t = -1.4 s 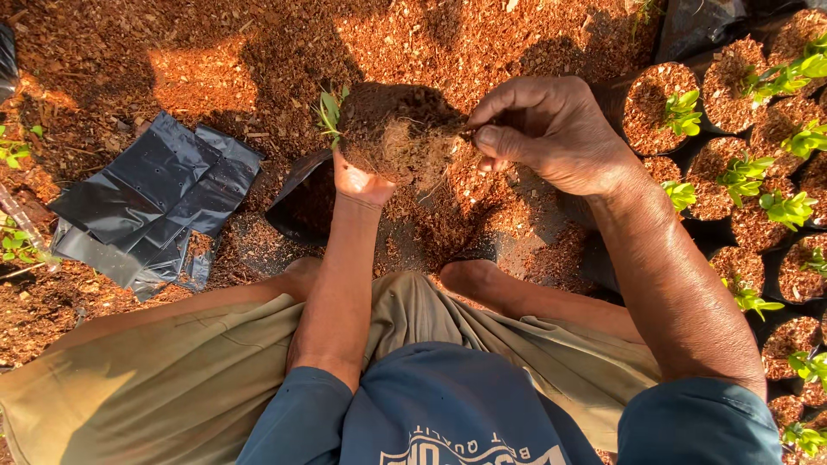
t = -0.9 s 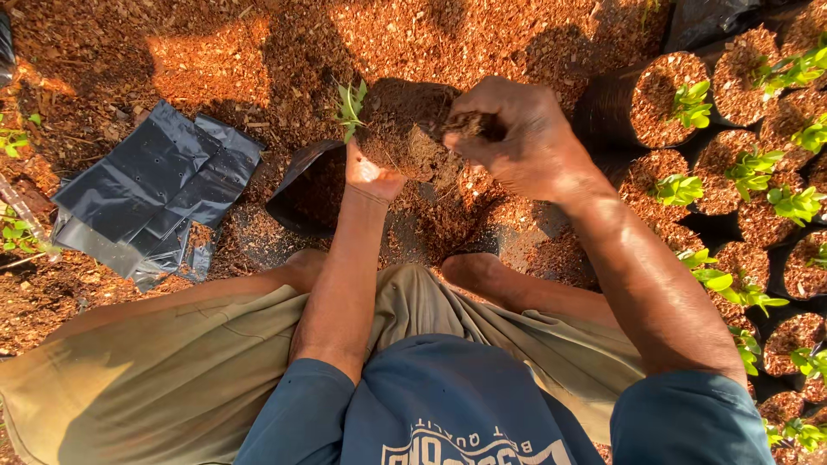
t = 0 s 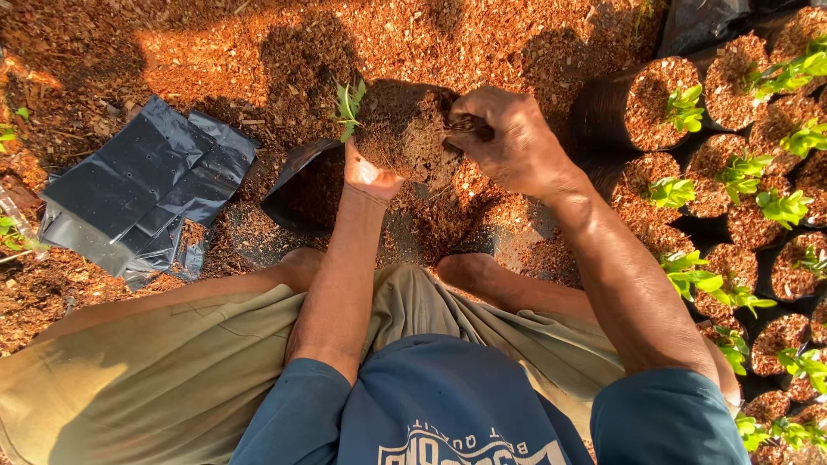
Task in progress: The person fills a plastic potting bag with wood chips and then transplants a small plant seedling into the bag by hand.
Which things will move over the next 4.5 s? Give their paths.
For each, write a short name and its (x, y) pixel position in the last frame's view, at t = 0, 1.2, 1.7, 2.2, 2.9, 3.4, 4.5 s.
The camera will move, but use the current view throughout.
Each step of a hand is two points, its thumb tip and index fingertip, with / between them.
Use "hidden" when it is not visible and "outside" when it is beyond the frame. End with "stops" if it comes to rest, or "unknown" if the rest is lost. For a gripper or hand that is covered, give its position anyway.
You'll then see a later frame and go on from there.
green seedling with soil root ball: (398, 127) (389, 104) (388, 106) (390, 114) (401, 120) (395, 120) (407, 114)
grassy weed with soil clump: hidden (396, 108) (404, 109) (407, 123) (455, 97) (539, 59) hidden
left hand: (350, 117)/(391, 101) (378, 103)/(370, 96) (380, 102)/(379, 93) (377, 109)/(383, 108) (360, 101)/(376, 119) (345, 113)/(372, 110) (352, 94)/(390, 81)
right hand: (453, 136)/(453, 117) (414, 138)/(415, 115) (428, 140)/(424, 118) (426, 143)/(424, 127) (452, 107)/(453, 106) (573, 55)/(579, 40) (600, 177)/(569, 139)

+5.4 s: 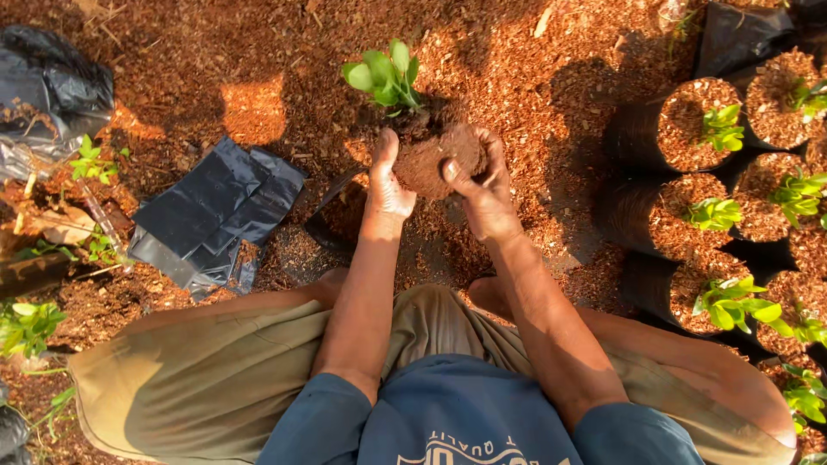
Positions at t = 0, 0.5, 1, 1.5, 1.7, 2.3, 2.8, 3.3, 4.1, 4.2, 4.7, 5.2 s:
green seedling with soil root ball: (419, 129) (423, 149) (433, 161) (441, 167) (436, 164) (436, 135) (439, 119) (425, 129) (422, 123) (420, 132) (416, 131) (427, 124)
thin grass weed sprig: hidden hidden hidden (464, 143) (473, 137) (443, 151) (426, 159) (431, 153) (435, 181) (463, 159) (527, 121) hidden
left hand: (387, 137)/(398, 115) (393, 142)/(406, 143) (403, 150)/(417, 142) (412, 152)/(425, 148) (408, 152)/(425, 142) (411, 138)/(431, 133) (417, 133)/(433, 141) (410, 125)/(432, 124) (403, 117)/(430, 117) (401, 121)/(425, 121) (384, 129)/(399, 118) (393, 130)/(412, 117)
right hand: (447, 172)/(467, 128) (444, 133)/(444, 120) (443, 143)/(439, 141) (447, 149)/(446, 145) (451, 143)/(453, 146) (448, 134)/(445, 137) (433, 140)/(427, 144) (435, 131)/(426, 141) (444, 155)/(434, 159) (453, 148)/(448, 154) (526, 145)/(528, 143) (643, 179)/(664, 122)

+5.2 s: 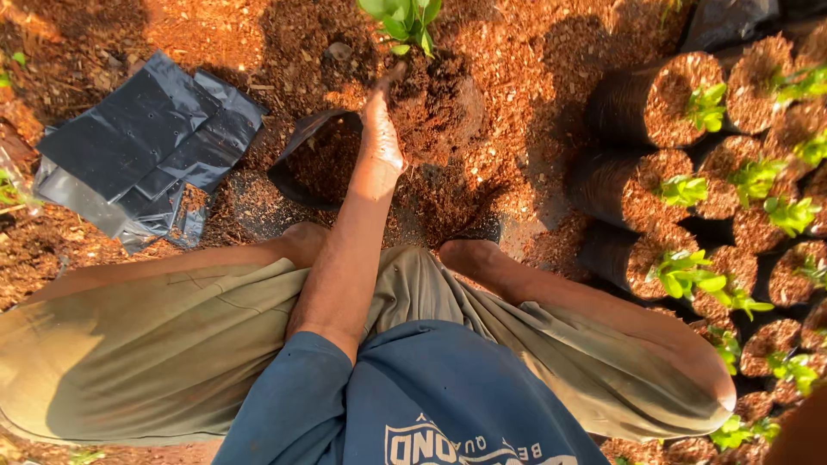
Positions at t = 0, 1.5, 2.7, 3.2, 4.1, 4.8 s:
green seedling with soil root ball: (424, 80) (387, 126) (322, 169) (330, 183) stops
open black plastic potting bag: (317, 159) (306, 162) (324, 157) (326, 160) (349, 167) (342, 162)
left hand: (385, 83)/(404, 70) (303, 189)/(296, 166) (316, 193)/(278, 150) (292, 177)/(263, 160) (302, 159)/(293, 152) (307, 137)/(305, 133)
right hand: (660, 169)/(680, 107) (409, 115)/(413, 92) (323, 182)/(320, 138) (361, 167)/(338, 122) (403, 138)/(403, 123) outside/(431, 2)

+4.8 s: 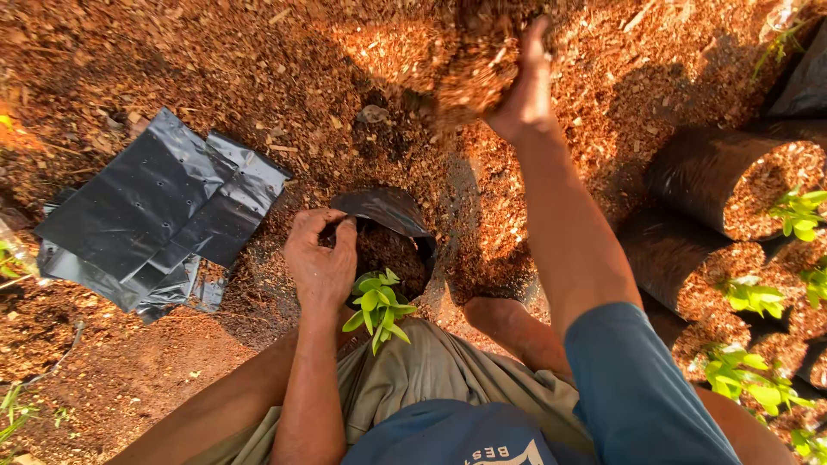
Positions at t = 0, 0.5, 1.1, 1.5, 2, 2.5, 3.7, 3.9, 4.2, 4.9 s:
green seedling with soil root ball: (380, 302) (380, 302) (380, 302) (380, 302) (380, 302) (380, 302) (380, 302) (380, 302) (380, 302) (378, 276)
open black plastic potting bag: (382, 245) (382, 242) (383, 248) (379, 233) (380, 238) (361, 238) (362, 242) (372, 235) stops
left hand: (345, 220)/(343, 214) (353, 219)/(344, 208) (337, 202)/(342, 197) (345, 213)/(344, 194) (331, 252)/(318, 240) (315, 248)/(309, 246) (338, 207)/(331, 199) (344, 213)/(340, 202) (344, 218)/(343, 199) (347, 283)/(332, 280)
right hand: (544, 21)/(504, 35) (494, 78)/(464, 77) (440, 189)/(400, 186) (375, 266)/(366, 208) (411, 203)/(398, 181) (498, 250)/(438, 253) (419, 152)/(393, 135) (376, 227)/(357, 199) (366, 249)/(357, 210) (412, 204)/(401, 179)

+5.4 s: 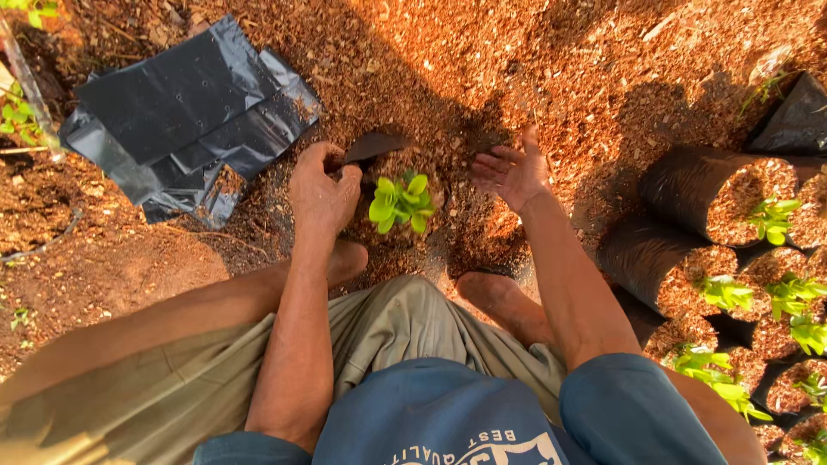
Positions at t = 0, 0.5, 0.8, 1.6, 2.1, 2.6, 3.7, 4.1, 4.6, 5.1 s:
open black plastic potting bag: (390, 178) (395, 152) (389, 135) (376, 185) (398, 189) (402, 200) (391, 205) (396, 174) (390, 170) (388, 218)
left hand: (348, 166)/(336, 152) (379, 165)/(361, 137) (402, 177)/(353, 126) (400, 206)/(361, 126) (384, 142)/(392, 137) (369, 171)/(359, 149) (368, 184)/(368, 153) (368, 173)/(369, 159) (368, 170)/(368, 149) (419, 189)/(406, 152)
right hand: (531, 121)/(493, 144) outside outside (394, 176)/(368, 167) (418, 175)/(410, 155) (426, 178)/(430, 126) (439, 171)/(434, 163) (365, 93)/outside (436, 146)/(412, 123) (463, 161)/(474, 118)

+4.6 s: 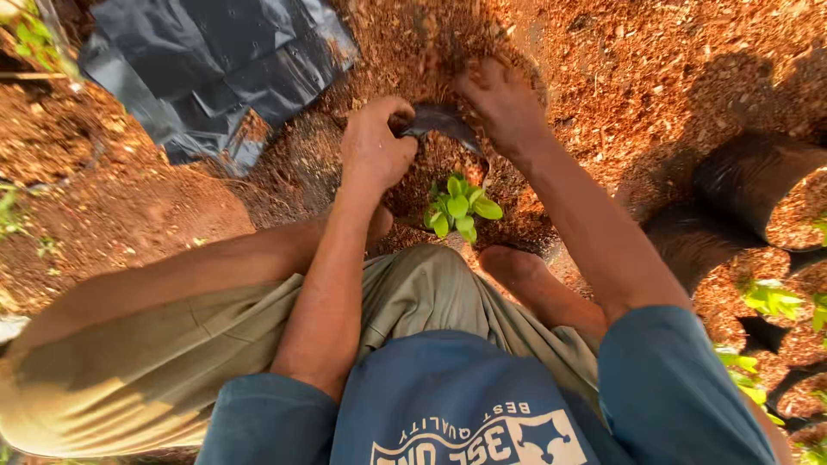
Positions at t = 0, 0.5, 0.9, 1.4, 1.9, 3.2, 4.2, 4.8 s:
green seedling with soil root ball: (459, 207) (459, 207) (457, 233) (453, 222) (439, 205) (472, 199) (448, 199) (446, 197)
open black plastic potting bag: (439, 158) (450, 230) (450, 230) (454, 214) (462, 216) (460, 220) (456, 224) (473, 211)
left hand: (404, 144)/(407, 120) (463, 176)/(454, 134) (457, 245)/(454, 224) (465, 224)/(443, 214) (443, 134)/(455, 133) (431, 138)/(417, 116) (413, 139)/(417, 124) (427, 127)/(426, 116)
right hand: (476, 120)/(454, 92) (516, 150)/(529, 97) (470, 181)/(476, 132) (462, 198)/(447, 157) (469, 192)/(483, 177) (484, 178)/(504, 126) (477, 179)/(507, 123) (487, 159)/(481, 155)

